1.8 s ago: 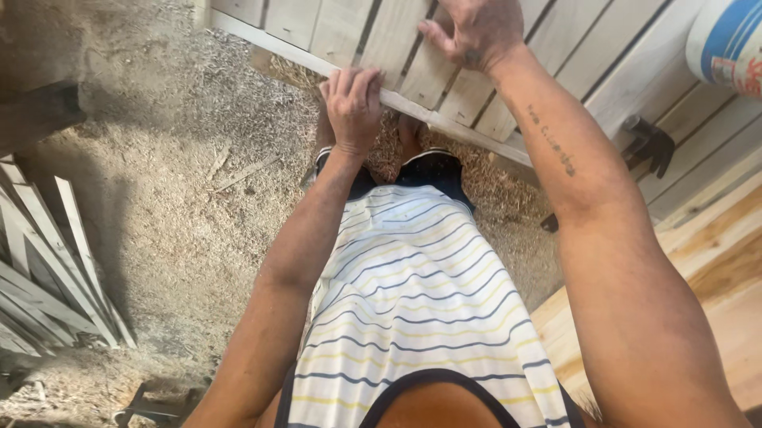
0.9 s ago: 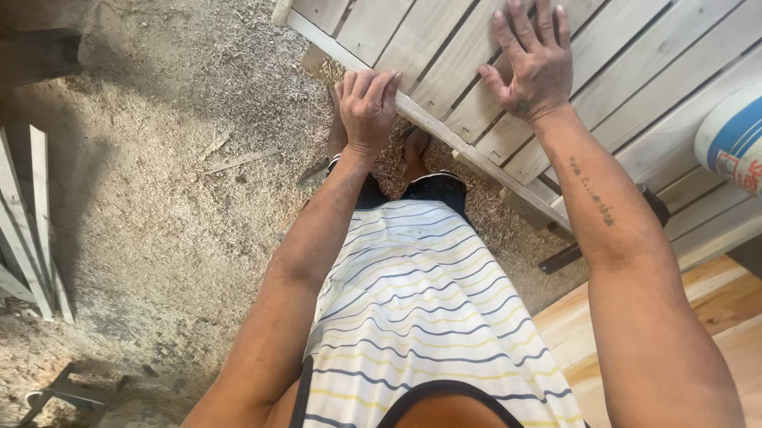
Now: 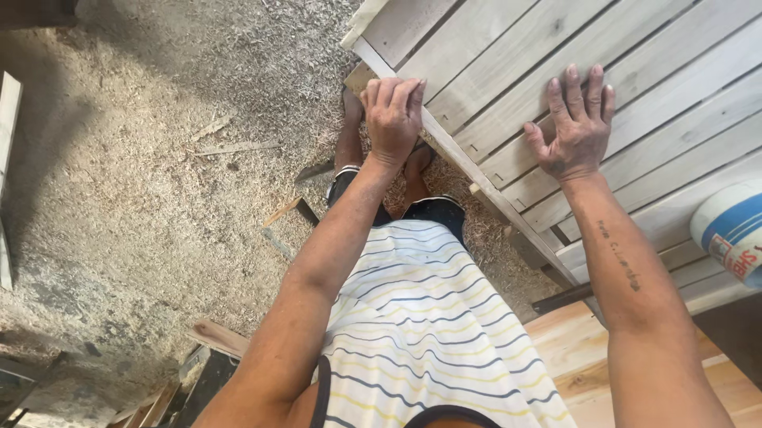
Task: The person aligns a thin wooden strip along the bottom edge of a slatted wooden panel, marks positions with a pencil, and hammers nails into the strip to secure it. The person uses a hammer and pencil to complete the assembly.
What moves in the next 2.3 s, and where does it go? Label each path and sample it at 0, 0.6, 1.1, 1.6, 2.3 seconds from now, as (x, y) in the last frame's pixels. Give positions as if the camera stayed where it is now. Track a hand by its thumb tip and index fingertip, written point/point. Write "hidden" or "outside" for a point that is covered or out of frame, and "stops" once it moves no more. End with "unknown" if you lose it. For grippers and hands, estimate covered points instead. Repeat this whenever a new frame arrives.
left hand: (426, 86)/(415, 81) (453, 115)/(446, 113) (455, 114)/(448, 113) (481, 151)/(475, 138) (479, 141)/(475, 138)
right hand: (527, 120)/(550, 75) (525, 123)/(550, 75) (526, 122)/(549, 76) (529, 126)/(558, 82) (533, 124)/(552, 92)

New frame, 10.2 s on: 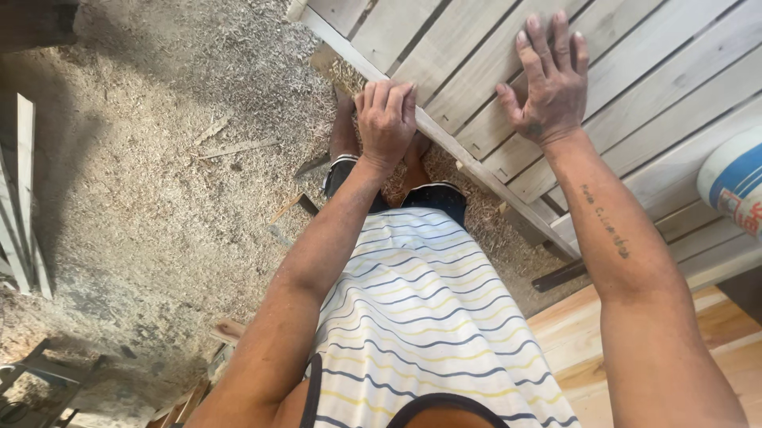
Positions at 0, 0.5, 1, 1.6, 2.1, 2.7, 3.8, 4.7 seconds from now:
left hand: (416, 91)/(407, 90) (378, 56)/(367, 54) (376, 54)/(368, 54) (377, 54)/(369, 55) (374, 54)/(366, 55) (376, 55)/(369, 58) (426, 88)/(417, 83) (427, 93)/(420, 91)
right hand: (502, 84)/(522, 34) (499, 82)/(520, 34) (500, 83)/(520, 33) (498, 81)/(520, 34) (499, 80)/(519, 31) (500, 83)/(520, 35) (509, 83)/(529, 30) (474, 80)/(488, 20)

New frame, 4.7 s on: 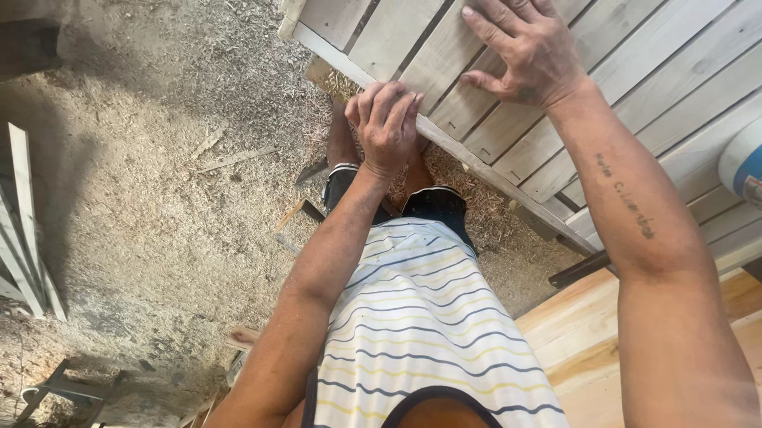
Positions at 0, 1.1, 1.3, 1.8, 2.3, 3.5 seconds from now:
thin wooden strip: (443, 140) (439, 129) (449, 136) (429, 131) (450, 146) (432, 126)
left hand: (421, 96)/(413, 95) (430, 105)/(418, 94) (456, 127)/(446, 111) (426, 107)/(412, 95) (427, 100)/(418, 99) (426, 97)/(409, 84)

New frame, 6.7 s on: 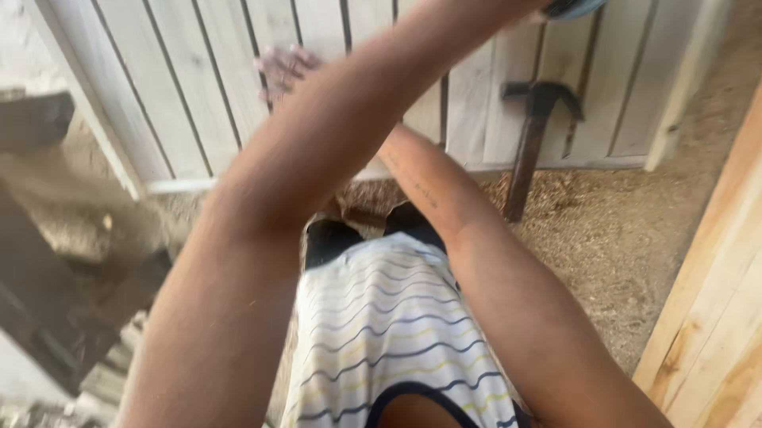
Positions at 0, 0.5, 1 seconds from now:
right hand: (289, 123)/(261, 80) (338, 91)/(341, 52) (276, 108)/(257, 63)

